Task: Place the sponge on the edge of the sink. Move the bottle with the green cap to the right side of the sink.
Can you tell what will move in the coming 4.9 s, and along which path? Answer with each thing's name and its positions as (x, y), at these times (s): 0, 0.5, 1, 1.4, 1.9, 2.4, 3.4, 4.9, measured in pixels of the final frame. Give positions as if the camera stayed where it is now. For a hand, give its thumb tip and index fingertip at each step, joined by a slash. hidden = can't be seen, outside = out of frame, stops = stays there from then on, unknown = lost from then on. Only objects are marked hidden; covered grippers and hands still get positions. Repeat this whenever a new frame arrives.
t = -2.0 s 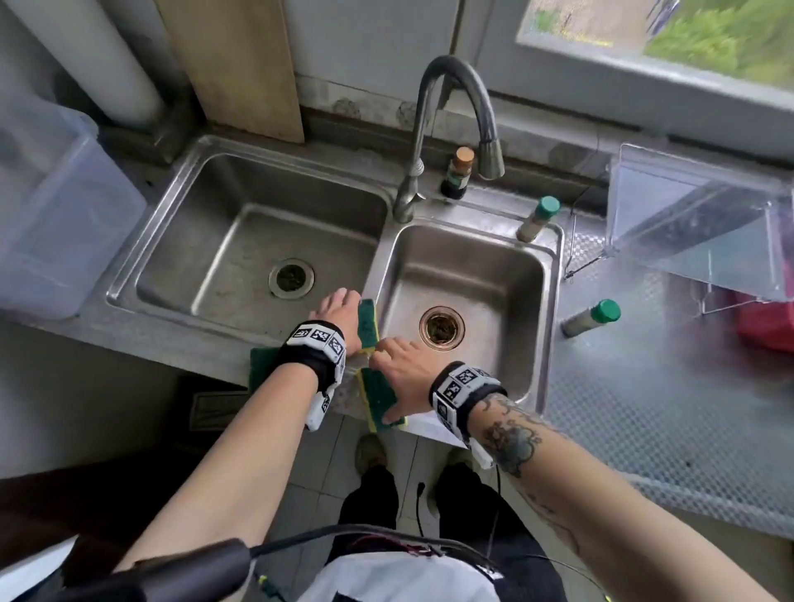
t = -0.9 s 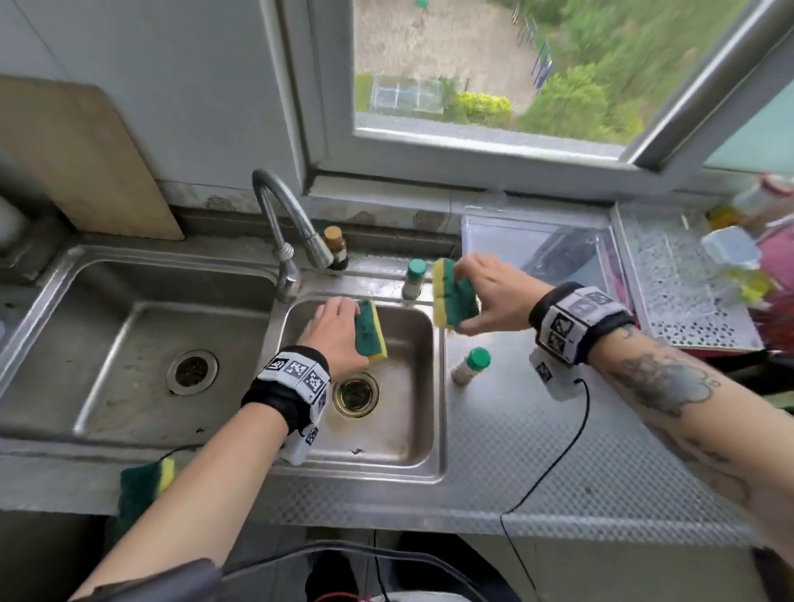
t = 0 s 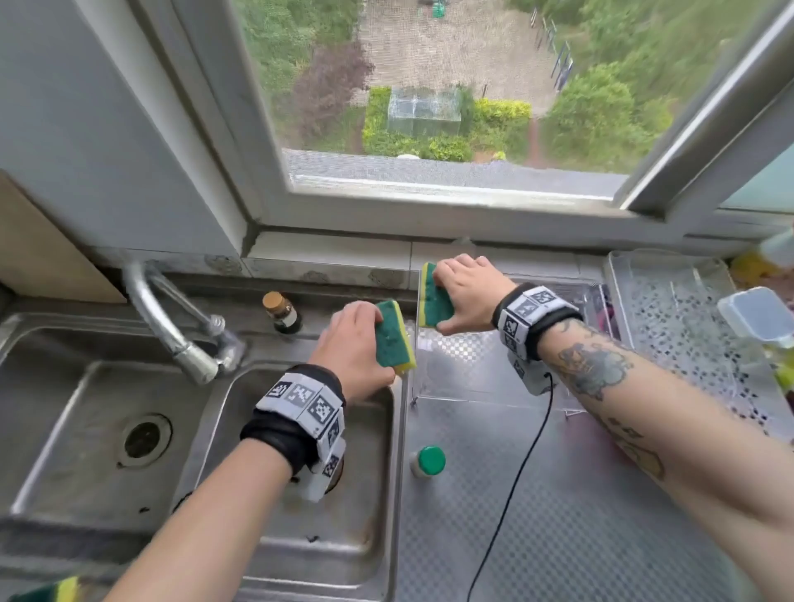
green and yellow sponge: (393, 335) (432, 299) (456, 286) (454, 292) (436, 311) stops
green and yellow sponge: (434, 295) (449, 294) (440, 323) stops
green and yellow sponge: (50, 592) (50, 592) (50, 592) (50, 592) (50, 592) (50, 592) (74, 586) (441, 272)
left hand: (396, 368)/(381, 319) (432, 329)/(420, 284) (453, 311)/(449, 268) (452, 321)/(444, 278) (435, 338)/(436, 271) (351, 417)/(338, 361) outside/(47, 592) (332, 482)/(328, 439)
right hand: (436, 329)/(445, 289) (436, 334)/(441, 288) (464, 342)/(467, 298) (457, 336)/(464, 311) (467, 343)/(475, 323) (410, 388)/(425, 392) (179, 543)/(200, 531) (449, 281)/(457, 272)

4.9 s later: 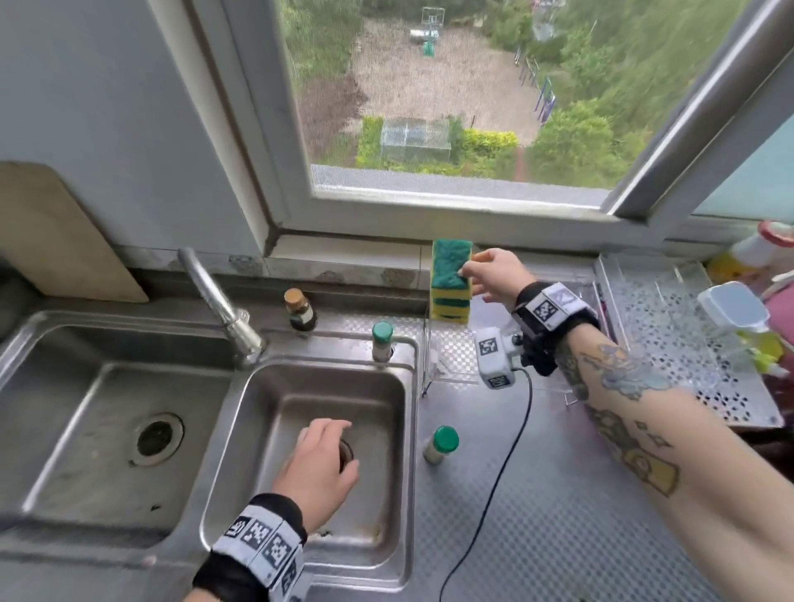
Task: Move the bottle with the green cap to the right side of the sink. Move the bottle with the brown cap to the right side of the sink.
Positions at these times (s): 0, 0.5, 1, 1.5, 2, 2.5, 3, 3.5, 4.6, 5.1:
green-capped spice bottle: (382, 341) (382, 341) (385, 341) (425, 390) (472, 448) (554, 415) stops
green-capped spice bottle: (442, 444) (442, 444) (442, 444) (441, 442) (546, 435) (589, 416) (588, 419) stops
brown-capped dark bottle: (299, 310) (299, 310) (299, 310) (299, 310) (299, 310) (299, 310) (299, 310) (299, 310) (355, 382) (524, 421)
left hand: (358, 453)/(352, 416) (369, 432)/(361, 397) (382, 366)/(384, 315) (387, 352)/(393, 341) (479, 457)/(482, 427) (549, 422)/(554, 404) (553, 426)/(544, 395) (444, 431)/(446, 417) (360, 390)/(354, 363) (522, 436)/(520, 415)
right hand: (461, 273)/(466, 267) (459, 270)/(478, 263) (439, 435)/(453, 421) (431, 448)/(442, 429) (534, 445)/(551, 427) (576, 420)/(596, 409) (577, 440)/(604, 420) (482, 452)/(490, 450) (428, 443)/(428, 443) (550, 464)/(568, 454)

